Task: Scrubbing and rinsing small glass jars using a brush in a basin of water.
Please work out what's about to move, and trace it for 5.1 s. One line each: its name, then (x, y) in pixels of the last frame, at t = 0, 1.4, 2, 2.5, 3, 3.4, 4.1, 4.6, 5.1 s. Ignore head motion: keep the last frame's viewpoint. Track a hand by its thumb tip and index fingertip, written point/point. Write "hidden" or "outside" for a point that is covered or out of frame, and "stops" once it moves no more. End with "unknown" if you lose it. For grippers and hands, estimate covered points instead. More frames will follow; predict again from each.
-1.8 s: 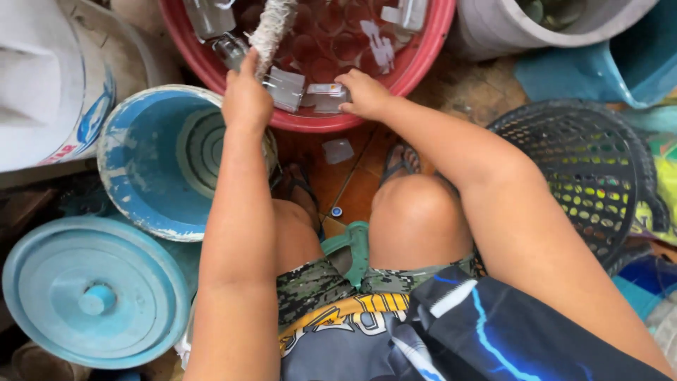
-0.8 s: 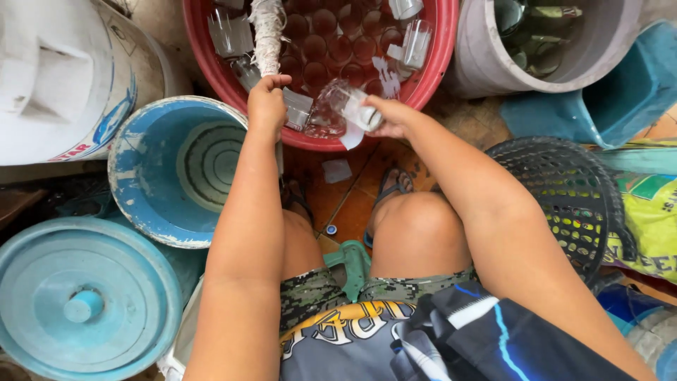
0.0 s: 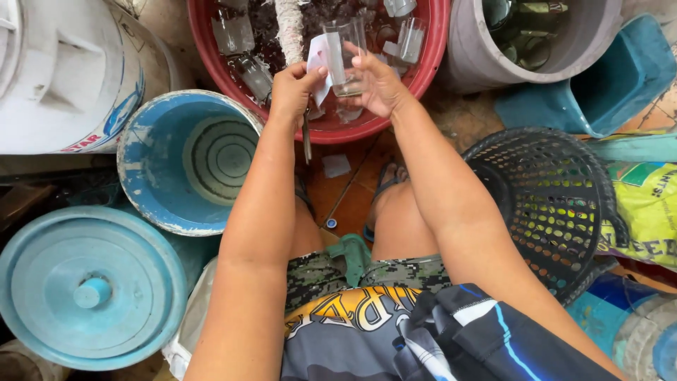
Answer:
white string bottle brush: (292, 44) (275, 52) (331, 73) (269, 52) (325, 42) (329, 11) (335, 53) (336, 58) (337, 65)
small clear glass jar: (346, 57) (367, 59) (369, 54) (381, 37) (395, 27) (374, 32) (376, 17) stops
white paper label: (320, 66) (366, 157) stops
left hand: (325, 67)/(321, 73) (268, 96)/(266, 62) (301, 108)/(311, 79) (253, 87)/(255, 64) (303, 78)/(302, 55) (308, 60)/(307, 28) (298, 102)/(304, 67) stops
right hand: (349, 63)/(342, 44) (392, 35)/(360, 52) (392, 34)/(360, 44) (393, 29)/(377, 34) (416, 16)/(394, 20) (394, 16)/(359, 22) (393, 13)/(371, 21) (395, 19)/(370, 23) (393, 14)/(366, 19)

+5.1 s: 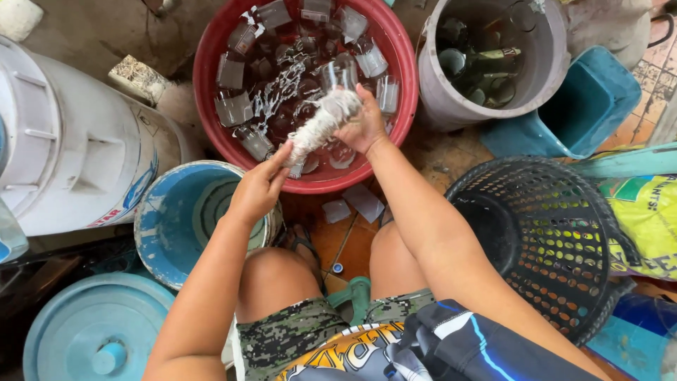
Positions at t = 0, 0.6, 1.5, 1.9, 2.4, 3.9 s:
white string bottle brush: (315, 130) (291, 110) (296, 127) (274, 105) (343, 120) (335, 119)
small clear glass jar: (341, 87) (339, 98) (344, 96) (352, 99) (373, 100) (360, 96)
left hand: (284, 168)/(286, 139) (278, 157)/(275, 127) (274, 158)/(280, 137) (240, 127)/(253, 104) (313, 145)/(323, 127) (299, 150)/(310, 125)
right hand: (359, 83)/(338, 89) (353, 91)/(325, 90) (366, 94)/(357, 100) (375, 89)/(357, 92) (399, 80)/(370, 77) (379, 70)/(359, 75)

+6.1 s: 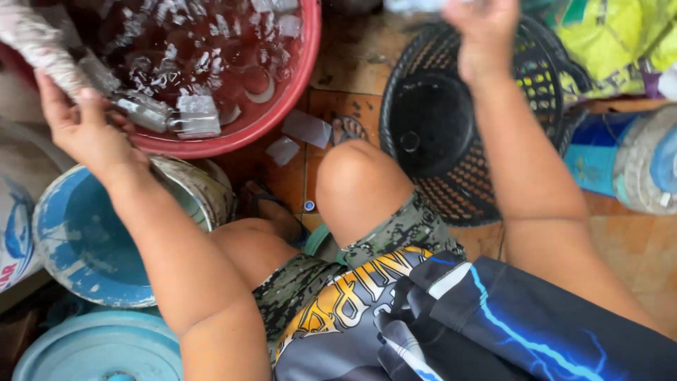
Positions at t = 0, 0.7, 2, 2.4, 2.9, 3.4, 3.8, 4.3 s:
white string bottle brush: (51, 58) (80, 84) (46, 92) (37, 89) (29, 92) (102, 39) (102, 62) (112, 95)
small clear glass jar: (421, 5) (407, 109) hidden hidden hidden hidden hidden hidden
small clear glass jar: (197, 116) (197, 116) (186, 121) (185, 116) (182, 94) (163, 41) (173, 58) outside
red and white paper label: hidden hidden hidden hidden (191, 94) (179, 63) (170, 56) (207, 103)
left hand: (93, 91)/(41, 70) (94, 97)/(101, 107) (55, 92)/(11, 78) (50, 93)/(9, 80) (71, 98)/(48, 69) (151, 62)/(138, 38) (150, 57)/(149, 63) (187, 126)/(187, 128)
right hand: (440, 9)/outside (403, 118)/(421, 97) (197, 131)/(183, 105) (195, 139)/(183, 107) (184, 95)/(190, 96) (177, 77)/(137, 8) (173, 76)/(150, 13) outside

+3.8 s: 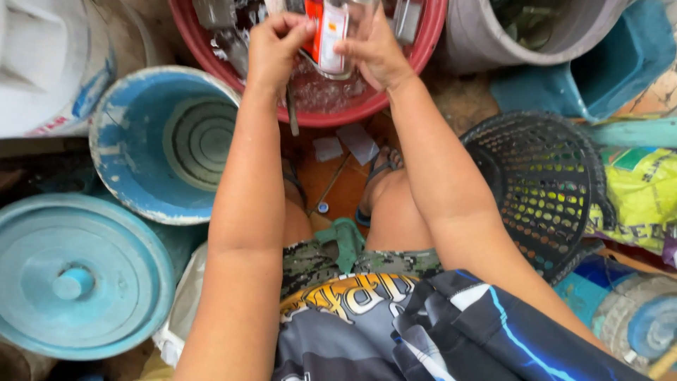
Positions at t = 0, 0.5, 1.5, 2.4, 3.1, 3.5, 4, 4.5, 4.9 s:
white string bottle brush: (279, 11) (278, 38) (278, 40) outside (323, 47) (327, 54) (323, 59) outside outside
small clear glass jar: (338, 37) (398, 13) outside outside outside (371, 1) outside (371, 2) (372, 4)
red and white paper label: (326, 34) (330, 83) (344, 190) stops
left hand: (316, 27)/(311, 31) (314, 93)/(313, 94) (268, 96)/(262, 59) (264, 49)/(257, 3) (278, 82)/(281, 39) (284, 92)/(284, 48) (284, 97)/(289, 56) (267, 66)/(257, 17) (278, 65)/(275, 17)
right hand: (332, 50)/outside outside outside outside outside outside outside outside outside

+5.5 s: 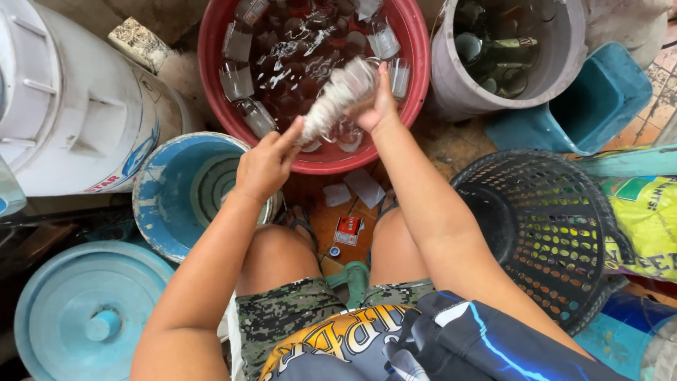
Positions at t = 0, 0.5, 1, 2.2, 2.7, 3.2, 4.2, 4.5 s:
white string bottle brush: (328, 108) (315, 108) (291, 128) (313, 123) (272, 107) (305, 97) (300, 97) (291, 100)
small clear glass jar: (363, 83) (366, 84) (359, 63) (353, 100) (338, 103) (344, 95) (505, 154) (503, 249)
left hand: (291, 148)/(295, 118) (276, 138)/(286, 111) (274, 136)/(277, 132) (278, 141)/(291, 132) (224, 108)/(234, 100) (276, 134)/(279, 106) (282, 141)/(278, 121) (273, 142)/(268, 123)
right hand: (384, 61)/(348, 69) (387, 64)/(350, 78) (381, 71)/(363, 72) (364, 72)/(356, 77) (357, 71)/(347, 92) (362, 75)/(343, 97) (530, 178)/(548, 165) (514, 252)/(525, 242)

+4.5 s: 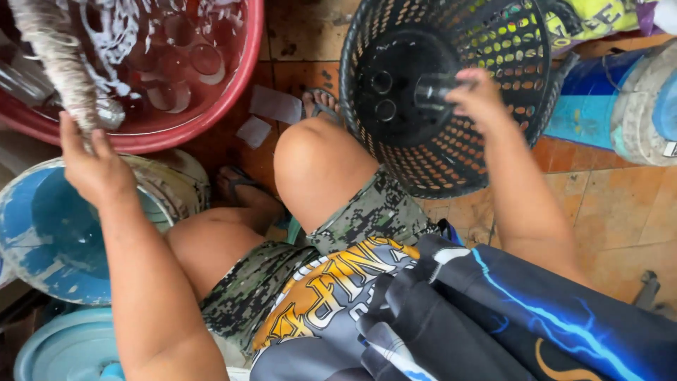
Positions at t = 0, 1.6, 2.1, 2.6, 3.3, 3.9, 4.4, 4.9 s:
white string bottle brush: (64, 66) (67, 61) (72, 118) (32, 60) (54, 59) (58, 73) (55, 78) outside
small clear glass jar: (437, 92) (402, 130) (402, 130) (402, 130) (402, 130) (402, 130) (402, 130) hidden
dark cloth with blue lightning print: (508, 317) outside outside (670, 307) (411, 212) (363, 197) (338, 199) (383, 198)
left hand: (94, 133)/(64, 116) (95, 115)/(66, 98) (75, 117)/(68, 112) (84, 121)/(55, 107) (90, 119)/(61, 103) (91, 128)/(61, 113) (91, 127)/(62, 112) (42, 111)/outside
right hand: (445, 93)/(454, 72) outside unknown

